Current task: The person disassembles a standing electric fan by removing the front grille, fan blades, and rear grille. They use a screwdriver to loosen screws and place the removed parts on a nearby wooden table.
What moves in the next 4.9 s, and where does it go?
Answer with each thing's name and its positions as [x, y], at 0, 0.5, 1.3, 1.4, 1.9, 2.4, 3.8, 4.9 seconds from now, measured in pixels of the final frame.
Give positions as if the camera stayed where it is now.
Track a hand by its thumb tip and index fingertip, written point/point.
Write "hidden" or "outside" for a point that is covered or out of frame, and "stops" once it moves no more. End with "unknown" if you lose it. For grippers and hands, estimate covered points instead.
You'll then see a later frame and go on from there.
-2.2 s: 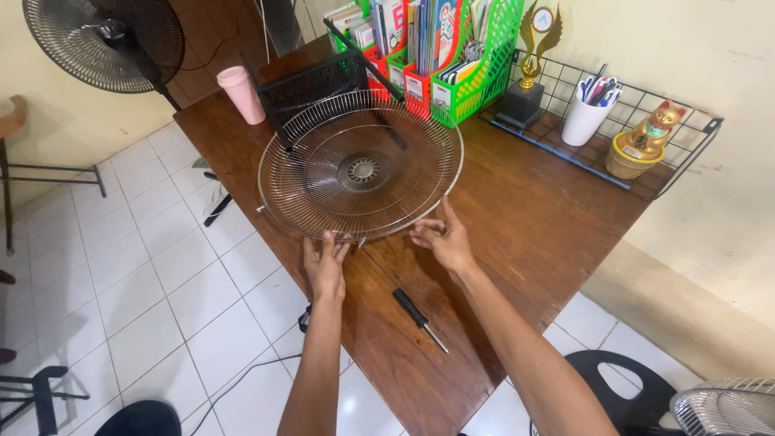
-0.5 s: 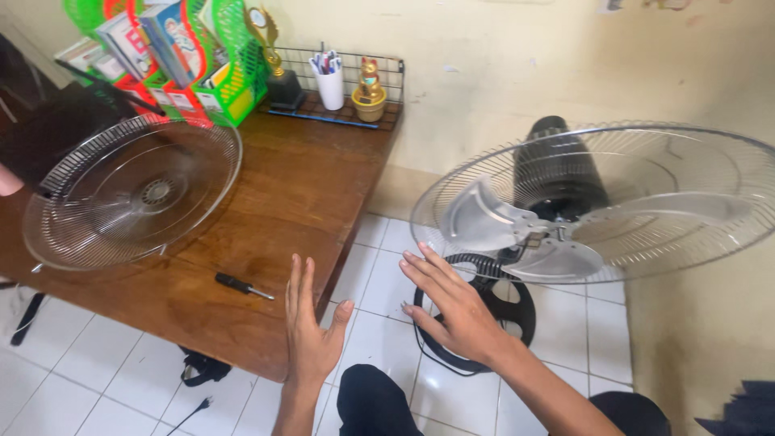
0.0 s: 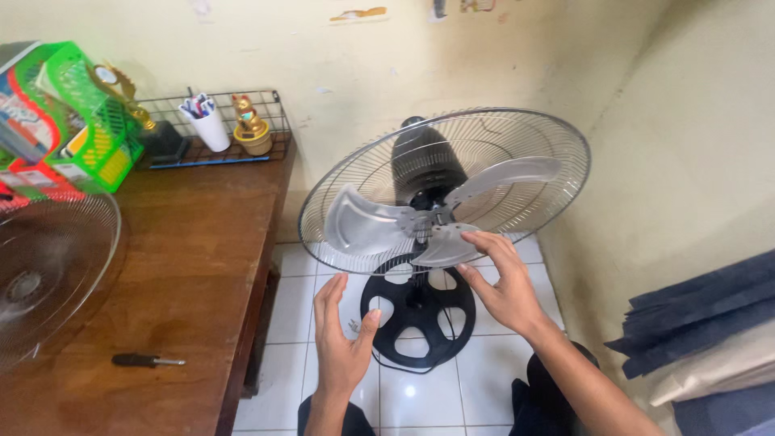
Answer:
left hand: [376, 310]/[345, 276] [438, 273]/[426, 254] [445, 233]/[427, 222] [442, 230]/[428, 222] [441, 228]/[432, 218] [443, 222]/[427, 212] [437, 215]/[434, 208] [437, 222]/[435, 213]
right hand: [461, 269]/[464, 234] [488, 252]/[493, 217] [498, 219]/[497, 176] [504, 218]/[505, 174] [506, 216]/[509, 173] [520, 232]/[533, 187] [450, 224]/[457, 202] [454, 225]/[458, 208]

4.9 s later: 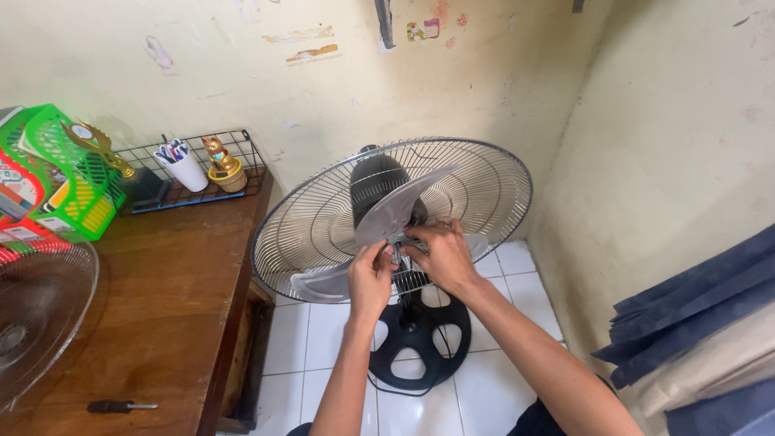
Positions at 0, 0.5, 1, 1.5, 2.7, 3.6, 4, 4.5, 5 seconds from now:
silver three-blade fan propeller: [396, 246] [396, 243] [397, 246] [391, 249] [397, 256] [433, 310] [430, 310] [425, 319] [414, 318]
left hand: [389, 249]/[388, 240] [398, 252]/[387, 240] [389, 251]/[387, 245] [385, 248]/[390, 248] [391, 265]/[394, 259] [422, 352]/[415, 341] [423, 326]/[395, 314] [425, 329]/[422, 323] [399, 325]/[407, 331]
right hand: [404, 252]/[407, 234] [448, 255]/[452, 236] [411, 266]/[416, 253] [401, 248]/[404, 244] [404, 256]/[409, 256] [446, 309]/[455, 300] [446, 312]/[447, 300] [441, 335]/[434, 310] [448, 363]/[460, 342]

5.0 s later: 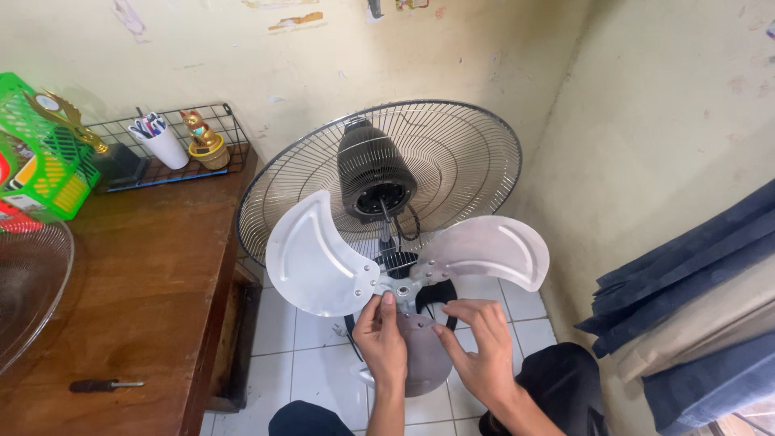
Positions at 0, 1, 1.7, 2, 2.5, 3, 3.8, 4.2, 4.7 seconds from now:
silver three-blade fan propeller: [403, 289] [403, 289] [401, 298] [392, 296] [397, 296] [418, 306] [444, 311] [441, 320] [446, 332]
left hand: [388, 297]/[396, 302] [434, 359]/[408, 307] [396, 303]/[383, 296] [390, 302]/[387, 298] [389, 304]/[392, 299] [413, 329]/[409, 312] [430, 345]/[434, 326] [423, 334]/[414, 315] [435, 329]/[433, 318]
right hand: [437, 329]/[448, 308] [461, 325]/[464, 318] [475, 310]/[476, 298] [491, 309]/[504, 293] [441, 346]/[450, 322] [419, 348]/[437, 296] [458, 320]/[449, 300] [460, 325]/[441, 316] [466, 335]/[444, 332]

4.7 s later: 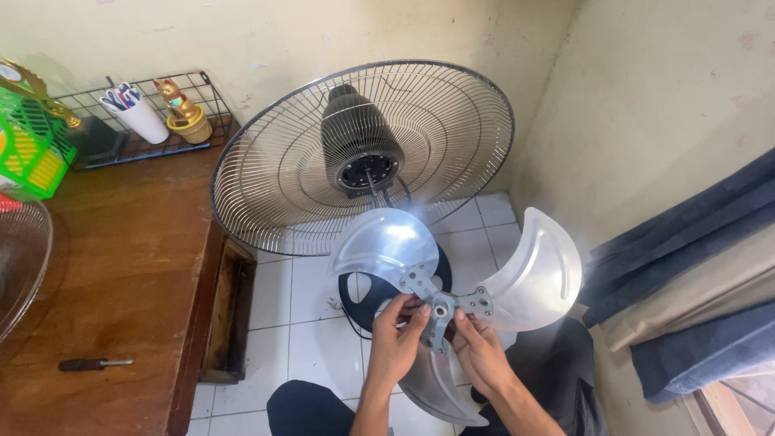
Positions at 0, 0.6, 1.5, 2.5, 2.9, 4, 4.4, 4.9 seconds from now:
silver three-blade fan propeller: [441, 309] [416, 312] [385, 295] [380, 297] [393, 296] [449, 292] [441, 295] [419, 298]
left hand: [430, 306]/[428, 295] [403, 309]/[410, 323] [368, 297]/[378, 303] [365, 292]/[369, 294] [375, 293]/[382, 293] [335, 299]/[357, 305] [376, 297]/[385, 294] [401, 299]/[408, 299]
right hand: [461, 311]/[439, 308] [437, 310]/[430, 314] [463, 283]/[453, 273] [470, 259]/[473, 253] [436, 294]/[436, 276] [441, 309]/[438, 305] [429, 312]/[429, 311] [419, 325]/[418, 315]

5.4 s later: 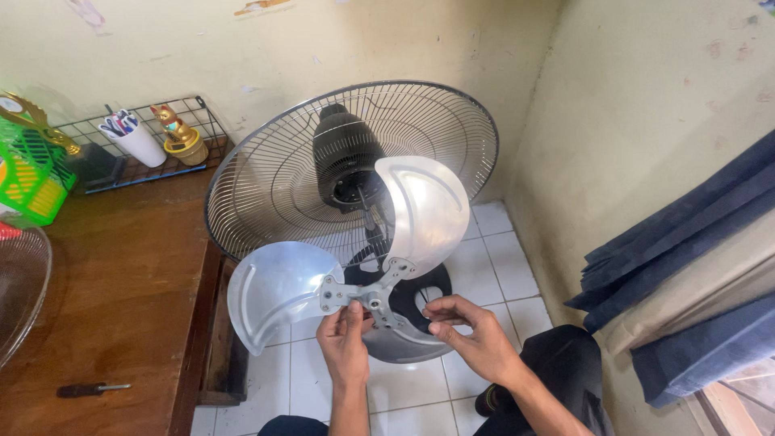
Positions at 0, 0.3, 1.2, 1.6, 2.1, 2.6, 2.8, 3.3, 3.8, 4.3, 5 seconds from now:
silver three-blade fan propeller: [374, 300] [368, 294] [445, 283] [462, 292] [442, 299] [403, 280] [395, 269] [384, 269] [349, 301] [293, 303] [261, 302]
left hand: [355, 304]/[359, 297] [350, 303]/[359, 296] [439, 333]/[434, 299] [399, 323]/[390, 298] [384, 298]/[389, 288] [339, 304]/[350, 289] [333, 302]/[343, 285] [358, 320]/[362, 295] [260, 367]/[258, 339] [220, 393]/[219, 368] [191, 413]/[207, 384]
right hand: [431, 327]/[428, 307] [434, 328]/[434, 308] [425, 351]/[455, 282] [487, 305]/[467, 282] [463, 292]/[438, 296] [446, 332]/[440, 299] [449, 329]/[442, 315] [459, 318]/[450, 307] [433, 328]/[427, 325] [416, 334]/[410, 324] [389, 330]/[384, 316]

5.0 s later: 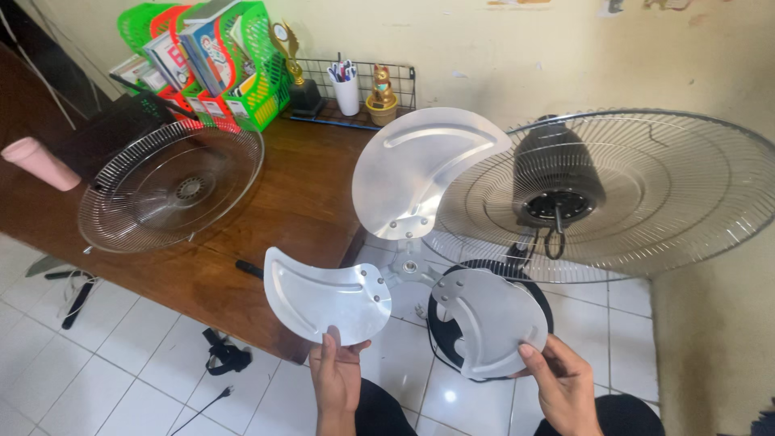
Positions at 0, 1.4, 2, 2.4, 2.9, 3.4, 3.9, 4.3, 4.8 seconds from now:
silver three-blade fan propeller: [411, 266] [341, 153] [320, 148] [321, 162] [318, 165] [306, 156] [302, 152] [303, 149] [297, 144]
left hand: [325, 334]/[339, 315] [305, 193]/[307, 193] [323, 215]/[313, 211] [303, 221]/[301, 211] [279, 218]/[273, 208] [289, 213]/[277, 211] [284, 204]/[269, 201] [283, 201]/[268, 200] [298, 213]/[283, 203]
right hand: [525, 350]/[520, 333] [374, 204]/[380, 195] [336, 190]/[345, 181] [324, 205]/[333, 201] [327, 204]/[329, 204] [315, 196]/[318, 195] [319, 201]/[323, 191] [312, 211]/[317, 196] [320, 223]/[324, 199]

